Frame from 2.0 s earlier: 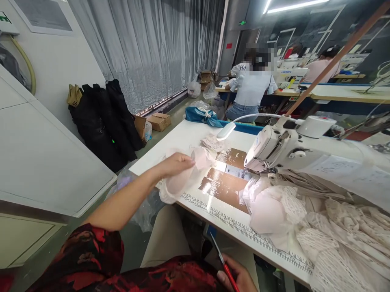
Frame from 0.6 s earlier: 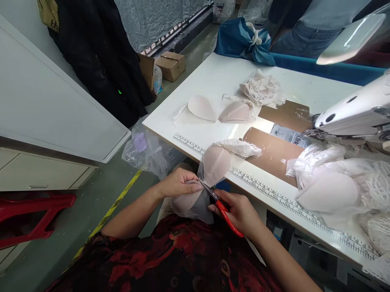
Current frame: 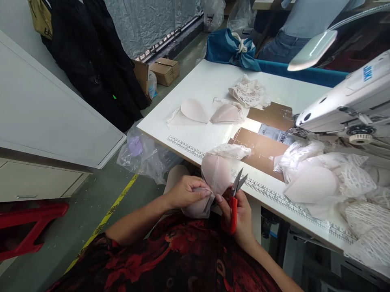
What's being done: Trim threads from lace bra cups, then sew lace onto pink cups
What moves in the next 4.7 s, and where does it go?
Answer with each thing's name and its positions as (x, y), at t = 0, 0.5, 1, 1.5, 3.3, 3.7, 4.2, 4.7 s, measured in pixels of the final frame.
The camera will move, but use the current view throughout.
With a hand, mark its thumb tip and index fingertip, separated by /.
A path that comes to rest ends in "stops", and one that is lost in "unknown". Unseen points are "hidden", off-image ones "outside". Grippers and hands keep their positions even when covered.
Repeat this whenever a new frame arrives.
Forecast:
red-handled thread snips: (234, 204) (239, 223) (252, 220) (240, 232) (251, 232) (254, 231) (251, 232) (250, 234)
pair of pink lace bra cups: (210, 182) (213, 217) (208, 213) (207, 212) outside (328, 171) (320, 177) (320, 177)
left hand: (212, 191)/(212, 194) (217, 221)/(221, 225) (217, 205)/(217, 210) (214, 205)/(218, 209) outside (365, 217)/(362, 195) (383, 243)/outside (206, 119)/(207, 119)
right hand: (217, 195)/(221, 187) (227, 216)/(217, 201) (235, 212)/(233, 197) (226, 230)/(223, 221) (243, 234)/(238, 230) (244, 236)/(242, 234) (239, 241)/(232, 223) (239, 240)/(229, 223)

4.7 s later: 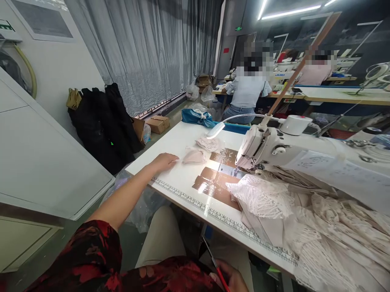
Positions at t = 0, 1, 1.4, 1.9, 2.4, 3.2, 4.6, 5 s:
red-handled thread snips: (219, 273) (189, 240) (189, 240) (195, 235) (201, 236) (212, 244) (211, 273) (214, 277)
pair of pink lace bra cups: (183, 158) (171, 213) (170, 213) (171, 212) (182, 218) (190, 238) (180, 251) (180, 252)
left hand: (177, 163)/(179, 163) (169, 213)/(172, 222) (169, 214)/(169, 223) (168, 213)/(173, 218) (180, 241)/(186, 248) (159, 226)/(153, 234) (183, 247)/(192, 253) (184, 248)/(192, 253)
right hand: (208, 281)/(202, 265) (176, 241)/(176, 227) (177, 240)/(180, 238) (184, 232)/(185, 224) (188, 230)/(190, 228) (199, 234)/(201, 221) (199, 275)/(196, 261) (201, 276)/(204, 275)

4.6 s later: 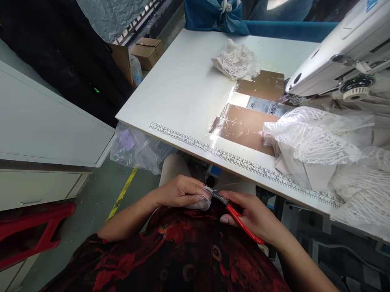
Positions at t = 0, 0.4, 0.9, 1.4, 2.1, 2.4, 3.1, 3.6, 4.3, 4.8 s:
red-handled thread snips: (234, 214) (235, 215) (236, 205) (237, 213) (243, 211) (238, 205) (237, 206) (239, 205) (241, 205) (238, 202)
pair of pink lace bra cups: (200, 200) (200, 201) (212, 211) (241, 221) outside (342, 153) (317, 150) (321, 150) (347, 142) (326, 141)
left hand: (205, 199)/(213, 200) (206, 199)/(214, 201) (216, 216)/(221, 217) (264, 246)/(269, 246) unknown
right hand: (221, 216)/(216, 204) (222, 215)/(223, 212) (222, 207)/(222, 205) (224, 209)/(221, 208) (232, 213)/(233, 211) (230, 212)/(235, 211) (229, 210)/(231, 209) stops

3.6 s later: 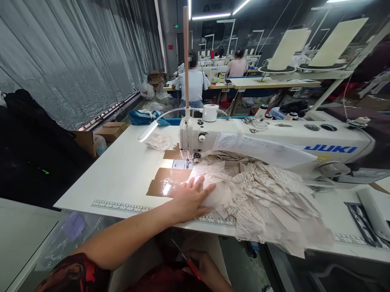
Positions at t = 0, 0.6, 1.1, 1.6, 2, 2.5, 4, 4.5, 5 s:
red-handled thread snips: (190, 264) (192, 262) (187, 260) (182, 258) (180, 265) (181, 269) (180, 271) (180, 270) (154, 255)
pair of pink lace bra cups: (214, 188) (219, 181) (212, 183) stops
pink bra cup with mesh and lace: (159, 142) (159, 142) (159, 144) (141, 172) (136, 181) (131, 185) (129, 175) (128, 221) (116, 260)
pink bra cup with lace: hidden hidden hidden hidden hidden hidden hidden (148, 184) (141, 201)
left hand: (211, 211)/(215, 184) (213, 206)/(219, 178) (161, 148)/(160, 143) (138, 178)/(144, 166) (138, 185)/(141, 183) (126, 168)/(136, 170) (132, 159)/(134, 164) (130, 208)/(131, 216) (122, 234)/(130, 238)

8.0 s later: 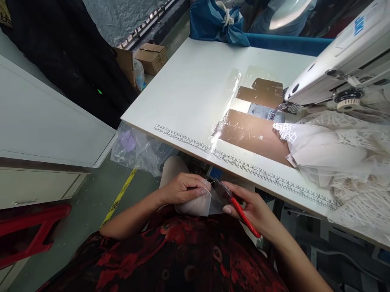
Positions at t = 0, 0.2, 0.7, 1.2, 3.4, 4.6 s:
red-handled thread snips: (238, 208) (236, 213) (235, 217) (231, 215) outside outside
pink bra cup with mesh and lace: (195, 201) (197, 203) (198, 205) (198, 206) hidden (184, 97)
black metal snips: hidden hidden hidden hidden outside (309, 187)
right hand: (222, 206)/(217, 184) (223, 215)/(215, 192) (220, 220)/(217, 208) (218, 213)/(218, 211) outside (282, 171)/(269, 172)

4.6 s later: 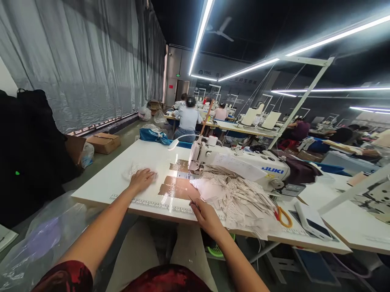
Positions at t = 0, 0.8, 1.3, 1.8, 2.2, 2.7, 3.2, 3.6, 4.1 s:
pink bra cup with mesh and lace: (137, 173) (142, 170) (145, 167) (148, 166) (144, 164) (147, 157) (164, 186) (124, 160) (136, 166)
pink bra cup with lace: hidden hidden hidden hidden hidden (155, 166) (155, 166) (153, 166) (165, 174)
black metal snips: (194, 204) (195, 193) (195, 196) (198, 192) (198, 193) (199, 193) (200, 194) hidden hidden
left hand: (154, 176)/(154, 173) (147, 176)/(150, 168) (148, 171)/(150, 169) (154, 174)/(151, 172) (151, 165)/(150, 166) (148, 161)/(147, 166) (165, 182)/(158, 190) (136, 162)/(133, 167) (168, 187)/(172, 177)
right hand: (192, 204)/(190, 209) (199, 199)/(192, 194) (196, 203)/(192, 197) (197, 203)/(195, 198) (181, 193)/(177, 192) (180, 194)/(178, 184) (173, 189)/(171, 190) (165, 177)/(162, 179) (171, 178)/(172, 183)

